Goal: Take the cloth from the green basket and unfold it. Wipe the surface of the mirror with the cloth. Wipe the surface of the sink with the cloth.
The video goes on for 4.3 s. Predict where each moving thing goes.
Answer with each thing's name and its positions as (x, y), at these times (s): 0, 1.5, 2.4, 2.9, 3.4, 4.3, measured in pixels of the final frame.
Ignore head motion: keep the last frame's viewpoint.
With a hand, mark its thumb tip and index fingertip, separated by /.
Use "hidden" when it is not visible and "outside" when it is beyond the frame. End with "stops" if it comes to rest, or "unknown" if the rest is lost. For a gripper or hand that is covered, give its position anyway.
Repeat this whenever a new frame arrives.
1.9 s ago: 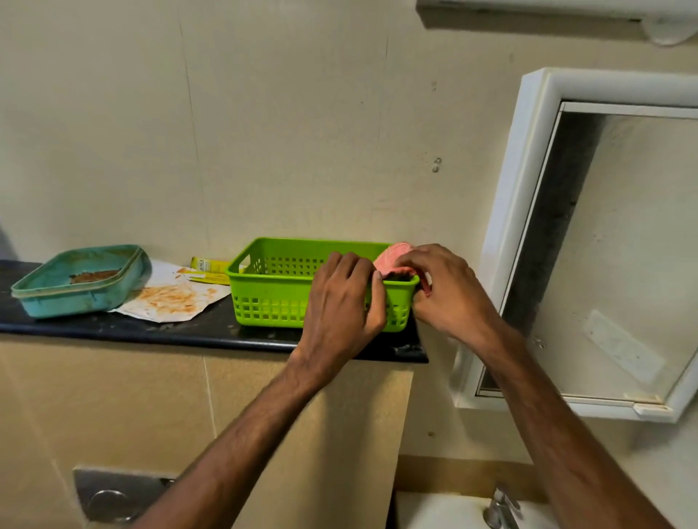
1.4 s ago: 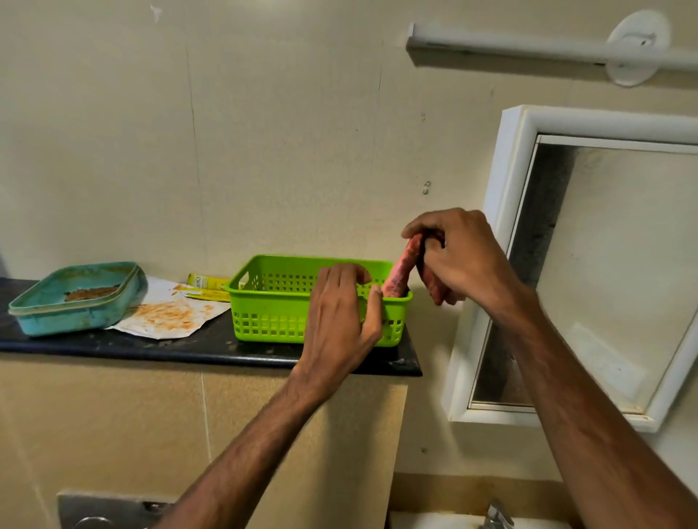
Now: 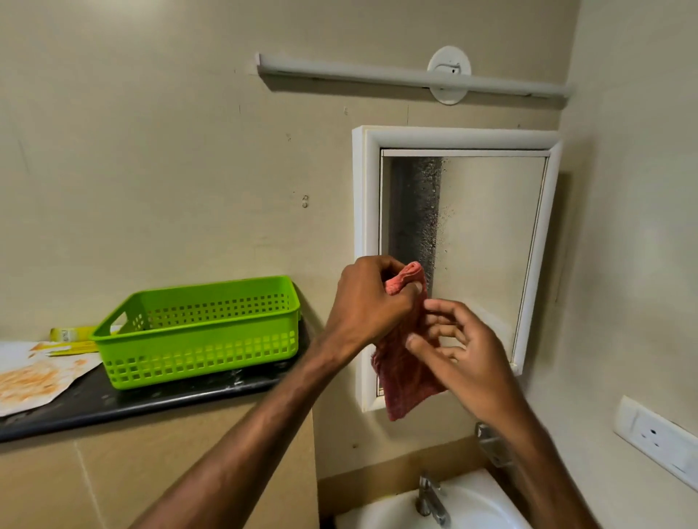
red checked cloth: (406, 344) (426, 166) (495, 348) (453, 528) (405, 492) (397, 521)
left hand: (416, 282)/(414, 276) (368, 210)/(365, 178) (416, 347)/(416, 325) outside/(402, 526) outside outside
right hand: (411, 339)/(426, 305) (401, 180)/(403, 128) (494, 344)/(497, 320) (447, 504)/(441, 496) (408, 513)/(393, 480) outside/(374, 503)

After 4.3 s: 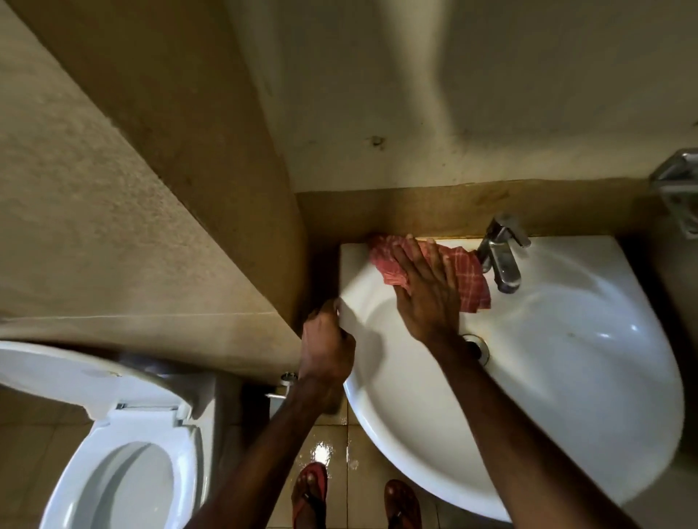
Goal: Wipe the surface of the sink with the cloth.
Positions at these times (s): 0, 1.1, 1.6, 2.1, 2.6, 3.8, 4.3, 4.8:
red checked cloth: (430, 272) (403, 281) (421, 288) (411, 293) (397, 292) (398, 252) (442, 252) (405, 276)
left hand: (333, 337)/(340, 305) (332, 357)/(339, 316) (331, 339)/(347, 311) (340, 334)/(356, 314) (340, 334)/(355, 314) (341, 331)/(343, 319) (343, 323)/(340, 305) (348, 328)/(348, 280)
right hand: (398, 279)/(401, 242) (384, 299)/(377, 260) (424, 270)/(433, 260) (431, 284)/(407, 257) (430, 301)/(410, 275) (415, 286)/(393, 258) (453, 298)/(437, 258) (417, 332)/(391, 282)

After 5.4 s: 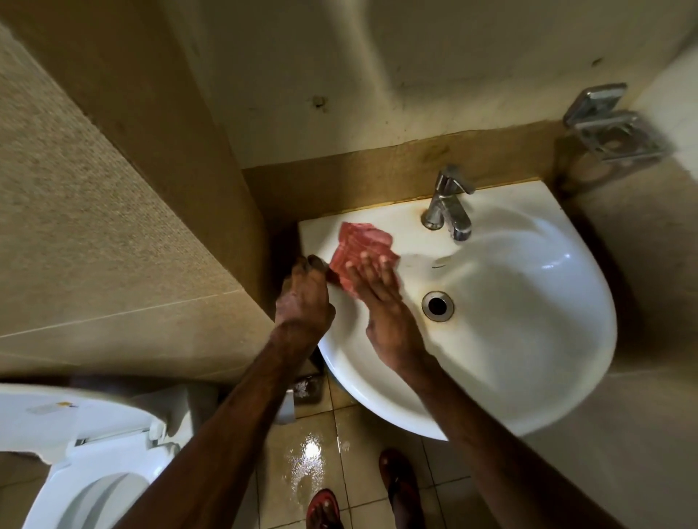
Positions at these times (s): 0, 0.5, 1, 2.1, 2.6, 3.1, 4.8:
red checked cloth: (362, 253) (378, 245) (333, 313) (372, 266) (328, 337) (327, 305) (371, 291)
left hand: (320, 303)/(317, 262) (314, 294)/(314, 261) (313, 283)/(311, 272) (320, 298)/(319, 273) (316, 262)/(311, 258) (317, 269)/(315, 270) (341, 298)/(327, 286)
right hand: (384, 312)/(356, 265) (393, 303)/(370, 254) (319, 362)/(314, 310) (363, 297)/(382, 253) (331, 380)/(313, 332) (300, 331)/(306, 307) (351, 302)/(393, 287)

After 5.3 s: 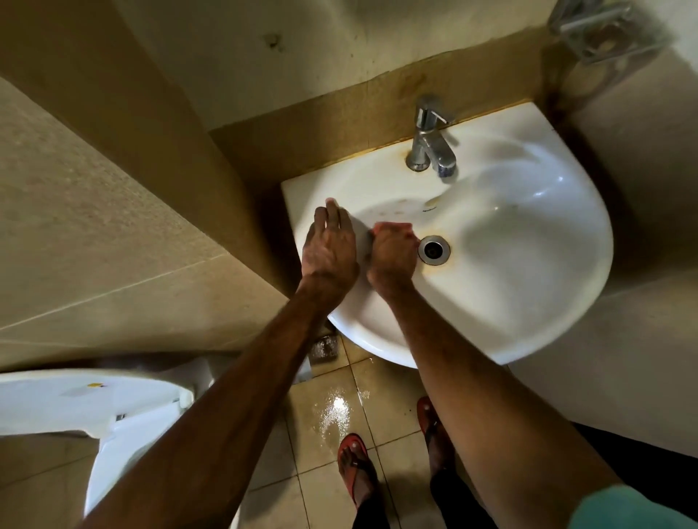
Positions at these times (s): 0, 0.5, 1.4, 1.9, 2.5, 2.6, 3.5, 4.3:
red checked cloth: (393, 230) (386, 233) (408, 269) (411, 354) (357, 337) (404, 350) (472, 348) (476, 299)
left hand: (348, 252)/(337, 204) (333, 247)/(338, 201) (332, 245)/(337, 202) (330, 251)/(338, 205) (338, 265)/(337, 219) (355, 280)/(349, 237) (416, 291)/(417, 294) (402, 297)/(402, 287)
right hand: (379, 246)/(386, 242) (391, 224)/(392, 214) (443, 289)/(404, 272) (427, 408)/(401, 378) (353, 365)/(352, 305) (403, 378)/(392, 324) (461, 373)/(445, 333) (446, 314)/(435, 290)

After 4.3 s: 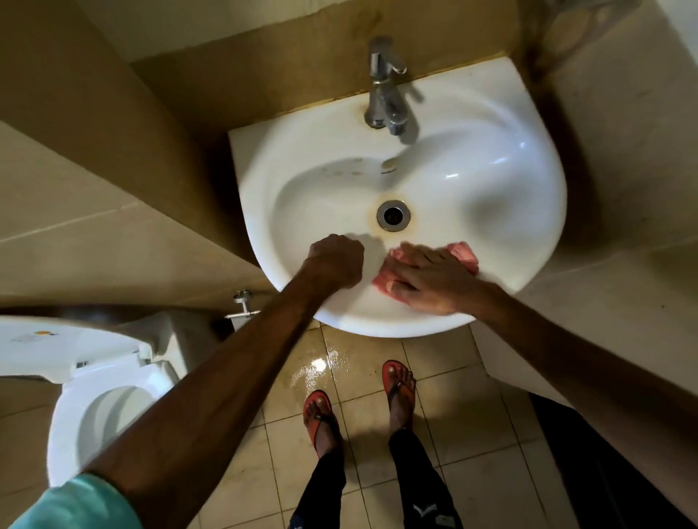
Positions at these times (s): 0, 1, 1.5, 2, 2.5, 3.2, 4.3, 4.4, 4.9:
red checked cloth: (423, 268) (449, 251) (515, 279) (495, 284) (524, 275) (482, 242) (471, 207) (505, 202) (527, 229)
left hand: (349, 263)/(353, 254) (360, 263)/(357, 259) (396, 270)/(389, 261) (395, 280)/(389, 273) (394, 283)/(388, 274) (387, 267)/(386, 257) (411, 270)/(418, 249) (411, 271)/(418, 251) (416, 265)/(424, 254)
right hand: (389, 283)/(385, 258) (414, 273)/(416, 248) (478, 282)/(487, 274) (468, 292)/(510, 266) (474, 280)/(521, 242) (442, 267)/(452, 237) (457, 243)/(451, 218) (479, 241)/(472, 207) (499, 259)/(529, 209)

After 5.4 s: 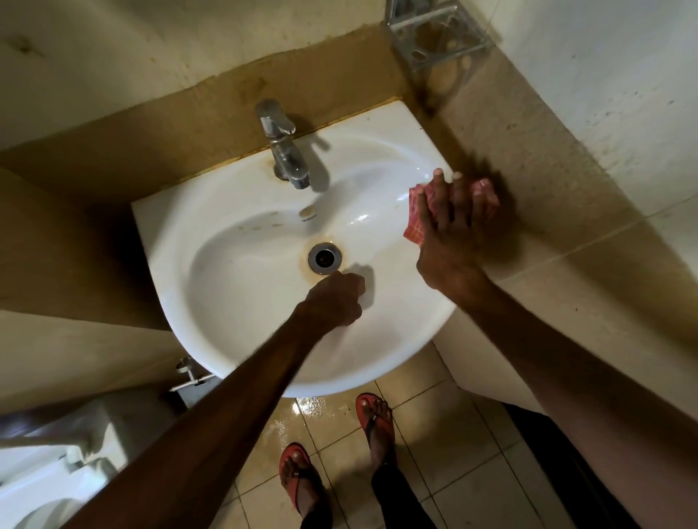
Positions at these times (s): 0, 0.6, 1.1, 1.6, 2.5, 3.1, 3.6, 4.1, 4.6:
red checked cloth: (449, 206) (365, 224) (409, 208) (409, 206) (411, 158) (386, 118) (368, 121) (337, 160) (331, 180)
left hand: (345, 305)/(358, 292) (354, 303)/(358, 288) (346, 302)/(361, 290) (341, 302)/(357, 292) (362, 274)/(370, 237) (362, 264)/(366, 238) (349, 263)/(359, 224) (347, 259)/(363, 226) (353, 250)/(361, 219)
right hand: (431, 249)/(427, 186) (347, 262)/(343, 218) (401, 256)/(384, 208) (414, 252)/(391, 216) (416, 199)/(426, 139) (386, 145)/(394, 99) (380, 140)/(363, 112) (344, 188)/(324, 159) (346, 209)/(327, 179)

